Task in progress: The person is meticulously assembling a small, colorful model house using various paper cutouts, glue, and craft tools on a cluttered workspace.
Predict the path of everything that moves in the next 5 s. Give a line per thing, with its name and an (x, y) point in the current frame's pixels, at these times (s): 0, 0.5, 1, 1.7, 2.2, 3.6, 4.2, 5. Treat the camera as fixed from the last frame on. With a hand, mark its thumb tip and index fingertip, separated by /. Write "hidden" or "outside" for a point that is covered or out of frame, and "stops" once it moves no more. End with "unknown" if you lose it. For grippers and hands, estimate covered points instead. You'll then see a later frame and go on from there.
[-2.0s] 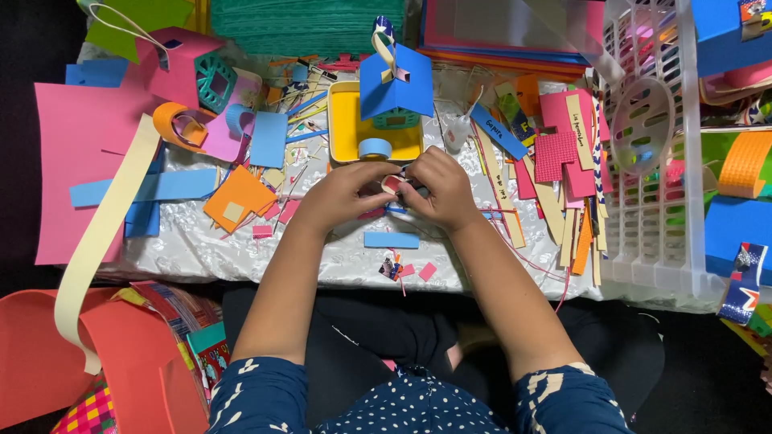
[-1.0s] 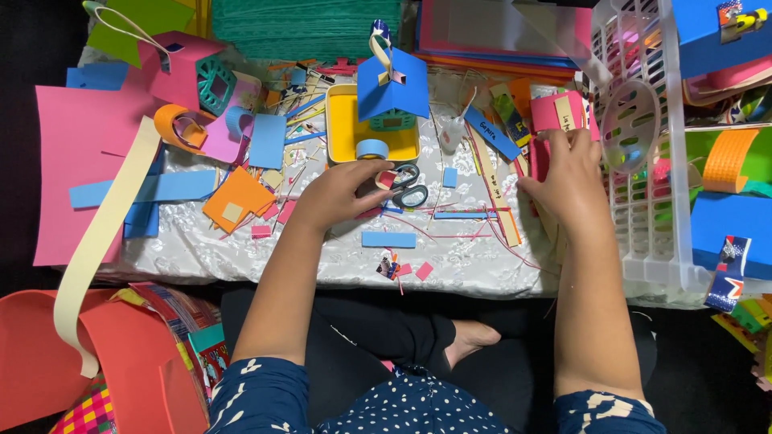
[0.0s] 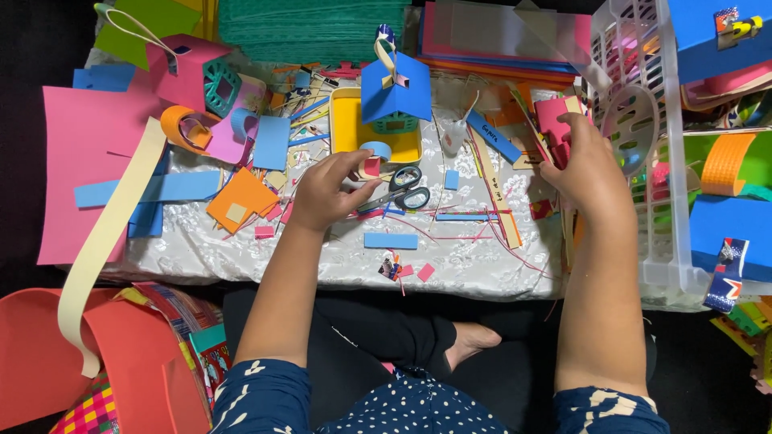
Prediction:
pink foam sheet: (554, 123) (556, 116) (553, 117) (553, 117) (553, 124) (564, 148) stops
right hand: (545, 166)/(565, 121) (544, 157)/(543, 126) (516, 178)/(522, 152) (522, 166)/(541, 123) (506, 158)/(518, 123) (579, 140)/(578, 135) (559, 220)/(578, 225) (578, 210)/(579, 222)

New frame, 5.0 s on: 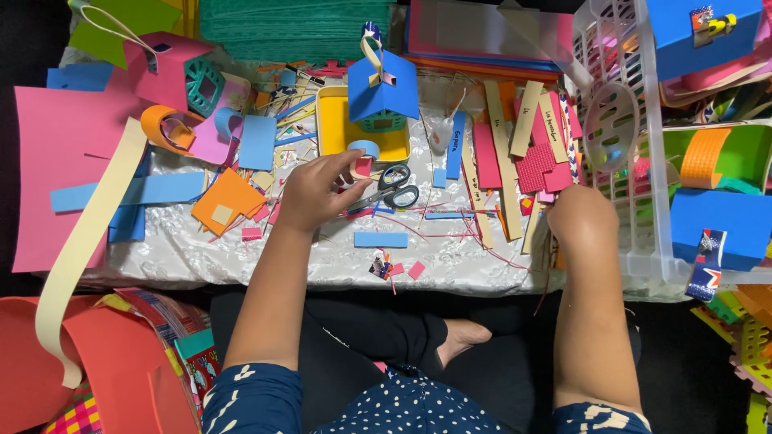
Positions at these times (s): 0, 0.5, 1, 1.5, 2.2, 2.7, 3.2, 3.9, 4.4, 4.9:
small pink and cream foam cup: (361, 168) (360, 166) (361, 167) (362, 167) (360, 166) (360, 165) (357, 167) (358, 167) (358, 167) (375, 182)
thin cream strip with patterned back: hidden hidden hidden hidden hidden hidden hidden (559, 137) (497, 153) (503, 219)
pink foam sheet: (551, 145) (551, 145) (553, 136) (559, 130) (578, 130) (541, 141) stops
left hand: (363, 182)/(361, 152) (362, 181)/(359, 152) (366, 181)/(360, 153) (364, 182)/(363, 152) (363, 181)/(360, 152) (367, 181)/(359, 150) (361, 180)/(358, 152) (364, 181)/(358, 152) (363, 181)/(358, 152) (371, 192)/(387, 167)
right hand: (564, 205)/(565, 217) (570, 207)/(571, 220) (570, 198)/(578, 198) (559, 197)/(569, 195) (595, 197)/(595, 185) (622, 201)/(627, 183) (557, 216)/(565, 214) (622, 168)/(629, 168) (597, 181)/(597, 179) (547, 153)/(542, 154)

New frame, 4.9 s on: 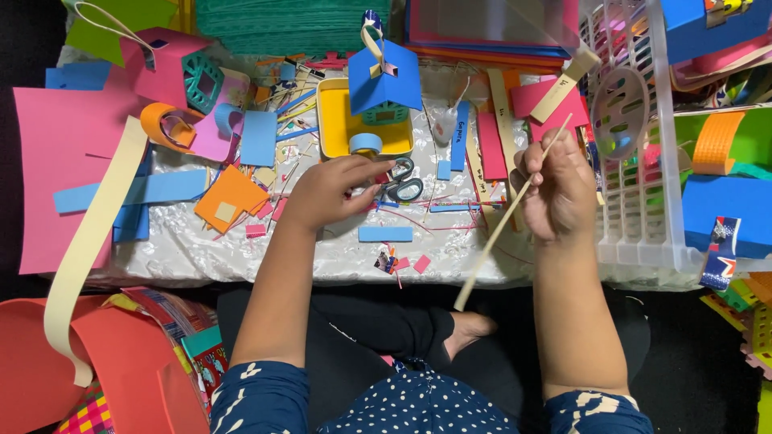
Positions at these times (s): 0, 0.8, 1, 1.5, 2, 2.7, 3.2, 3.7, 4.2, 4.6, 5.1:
small pink and cream foam cup: (380, 176) (382, 176) (388, 178) (377, 196) (378, 195) (379, 188) (372, 181) (373, 169) (379, 167) (380, 163) (375, 154)
thin cream strip with patterned back: (511, 211) (482, 210) (470, 211) (404, 190) (412, 183) (437, 221) (415, 216) stops
left hand: (376, 186)/(392, 161) (376, 189)/(387, 159) (380, 188)/(387, 160) (377, 192)/(384, 188) (379, 194)/(381, 194) (378, 206)/(383, 176) (372, 192)/(376, 171) (370, 187)/(376, 168) (372, 183)/(377, 158) (376, 178)/(378, 154) (375, 168)/(372, 147)
right hand: (556, 143)/(551, 144) (497, 147)/(490, 131) (466, 157)/(464, 142) (441, 157)/(446, 136) (450, 153)/(452, 137) (449, 160)/(458, 156) (463, 158)/(466, 153) (435, 136)/(451, 117) (431, 141)/(445, 124) stops

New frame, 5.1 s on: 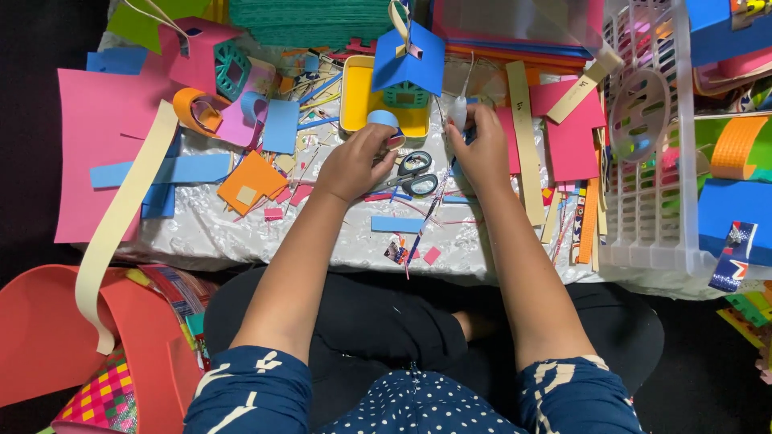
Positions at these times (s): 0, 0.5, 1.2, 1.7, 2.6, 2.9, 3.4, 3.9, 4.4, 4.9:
small pink and cream foam cup: (394, 140) (391, 136) (385, 129) (421, 128) (417, 140) stops
small white glue bottle: (457, 115) (458, 113) (480, 104) (482, 92) (512, 110) (518, 104) (513, 112) stops
left hand: (393, 154)/(391, 133) (392, 152)/(389, 128) (388, 145)/(384, 115) (424, 145)/(423, 110) (421, 152)/(420, 125) (423, 153)/(422, 123) stops
right hand: (445, 127)/(461, 116) (444, 126)/(462, 114) (472, 110)/(483, 106) (476, 101)/(481, 92) (528, 109)/(498, 104) (536, 104)/(502, 101) (518, 113)/(502, 114) (514, 115)/(501, 115) stops

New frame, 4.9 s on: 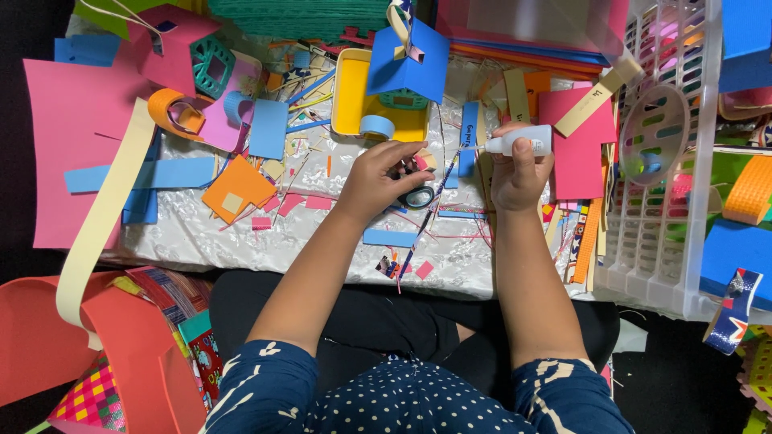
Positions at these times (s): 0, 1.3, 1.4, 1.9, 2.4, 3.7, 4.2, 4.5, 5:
small pink and cream foam cup: (423, 162) (425, 162) (424, 162) (424, 162) (424, 162) (406, 136) stops
small white glue bottle: (522, 141) (525, 142) (525, 141) (526, 141) (524, 142) (471, 122) (475, 112) (471, 98) (470, 98)
blue foam strip with handwriting: (468, 139) (468, 139) (468, 139) (468, 139) (468, 139) hidden hidden hidden (506, 110)
left hand: (428, 177)/(426, 143) (429, 177)/(426, 142) (429, 178)/(425, 143) (428, 178)/(425, 142) (428, 178)/(425, 142) (412, 155)/(399, 119) stops
right hand: (523, 137)/(508, 135) (525, 138)/(509, 136) (526, 139)/(509, 136) (526, 138)/(510, 135) (524, 138)/(509, 136) (464, 125)/(479, 112) (471, 122)/(488, 99) (464, 108)/(485, 82) (465, 148)/(457, 139)

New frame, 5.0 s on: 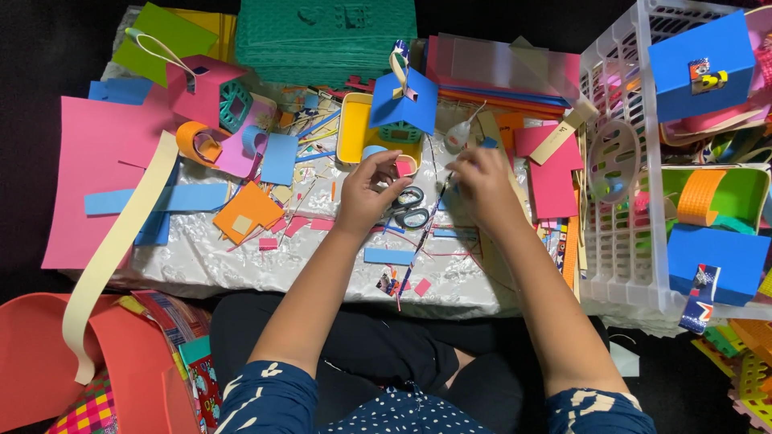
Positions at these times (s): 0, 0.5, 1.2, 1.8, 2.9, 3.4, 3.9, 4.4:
small pink and cream foam cup: (404, 165) (405, 166) (420, 179) (422, 181) (423, 181) (424, 182) (421, 186) (422, 188)
thin cream strip with patterned back: (423, 236) (438, 244) (529, 137) (526, 156) (488, 191) (485, 191) (505, 201) (516, 197)
left hand: (409, 181)/(400, 152) (409, 182)/(399, 153) (422, 197)/(418, 165) (421, 198)/(418, 166) (422, 197)/(419, 165) (424, 198)/(421, 166) (425, 201)/(428, 169) (425, 202)/(429, 173)
right hand: (456, 178)/(449, 169) (464, 186)/(450, 184) (450, 166)/(455, 157) (434, 173)/(444, 165) (426, 175)/(442, 173) stops

